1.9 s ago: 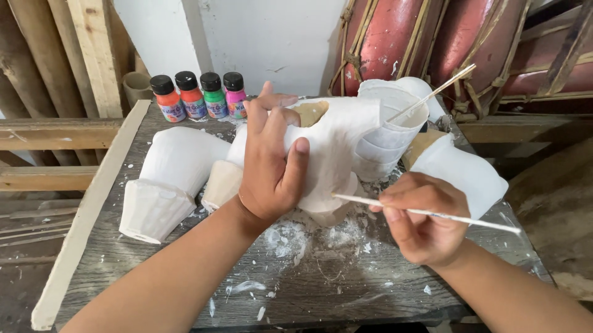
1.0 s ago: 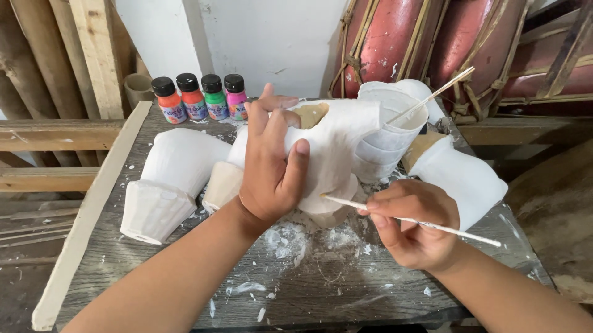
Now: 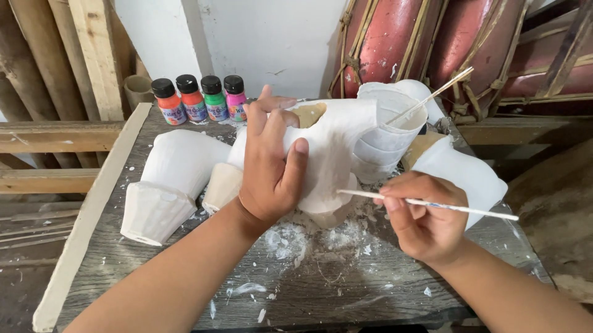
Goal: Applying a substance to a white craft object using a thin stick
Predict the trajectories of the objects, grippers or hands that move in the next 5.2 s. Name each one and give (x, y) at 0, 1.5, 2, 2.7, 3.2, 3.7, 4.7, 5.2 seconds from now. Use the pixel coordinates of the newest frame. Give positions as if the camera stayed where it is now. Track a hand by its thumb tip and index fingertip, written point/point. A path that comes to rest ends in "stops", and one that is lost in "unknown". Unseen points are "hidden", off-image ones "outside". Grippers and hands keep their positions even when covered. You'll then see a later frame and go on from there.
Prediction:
thin white paintbrush: (427, 203) (422, 214) (429, 201) (442, 197) (437, 201) (423, 209) (421, 205) (455, 186)
right hand: (388, 198)/(382, 196) (386, 208)/(375, 209) (395, 194)/(385, 191) (408, 186)/(398, 184) (407, 191)/(397, 188) (392, 200)/(380, 199) (382, 202)/(376, 198) (418, 179)/(413, 173)

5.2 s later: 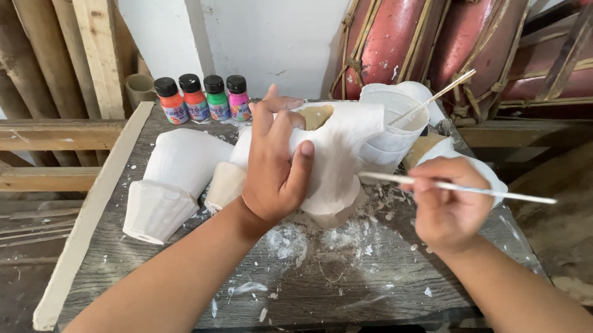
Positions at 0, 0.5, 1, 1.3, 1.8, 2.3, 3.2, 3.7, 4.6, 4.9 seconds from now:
thin white paintbrush: (458, 188) (473, 111) (442, 107) (420, 96) (455, 108) (433, 88) (448, 95) (449, 96) (451, 94) (458, 101)
right hand: (421, 180)/(415, 174) (485, 112)/(461, 106) (424, 108)/(451, 83) (397, 99)/(440, 54) (399, 112)/(402, 105) (402, 114)/(396, 115) (391, 116)/(399, 120) (390, 119)/(396, 122) (395, 116)/(399, 121) (536, 85)/(524, 89)

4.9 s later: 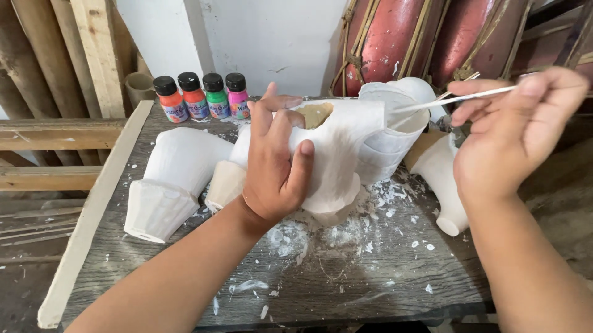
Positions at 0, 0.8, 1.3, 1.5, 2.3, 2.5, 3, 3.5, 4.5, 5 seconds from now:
thin white paintbrush: (459, 98) (439, 171) (401, 183) (408, 155) (420, 168) (420, 180) (416, 186) (429, 167) (415, 189) (421, 190)
white hollow torso-shaped craft piece: (325, 154) (322, 152) (326, 152) (325, 151) (314, 147) stops
left hand: (306, 145)/(312, 125) (303, 143)/(307, 126) (306, 143)/(309, 125) (304, 142)/(308, 125) (291, 124)/(293, 123) (290, 124)/(292, 123) (290, 123)/(294, 124) (289, 123)/(292, 125) (288, 125)/(288, 128) (288, 124)/(287, 126)
right hand: (538, 82)/(525, 86) (473, 150)/(461, 126) (401, 190)/(389, 188) (422, 141)/(406, 156) (375, 181)/(378, 180) (374, 192)/(378, 194) (378, 194)/(387, 197) (389, 170)/(395, 175) (372, 190)/(374, 202) (372, 189)/(378, 203)

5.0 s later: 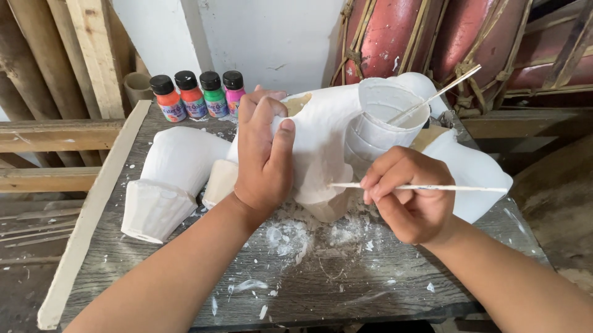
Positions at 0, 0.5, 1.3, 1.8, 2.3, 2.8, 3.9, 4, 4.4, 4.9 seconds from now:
thin white paintbrush: (419, 187) (425, 181) (427, 177) (421, 188) (424, 191) (424, 192) (425, 180) (426, 164) (414, 190) (419, 205)
right hand: (369, 186)/(376, 200) (378, 182)/(384, 192) (380, 174)/(384, 187) (375, 181)/(375, 198) (375, 183)/(378, 200) (378, 185)/(378, 200) (377, 180)/(380, 193) (381, 167)/(385, 176) (368, 194)/(371, 205) (374, 207)/(375, 216)

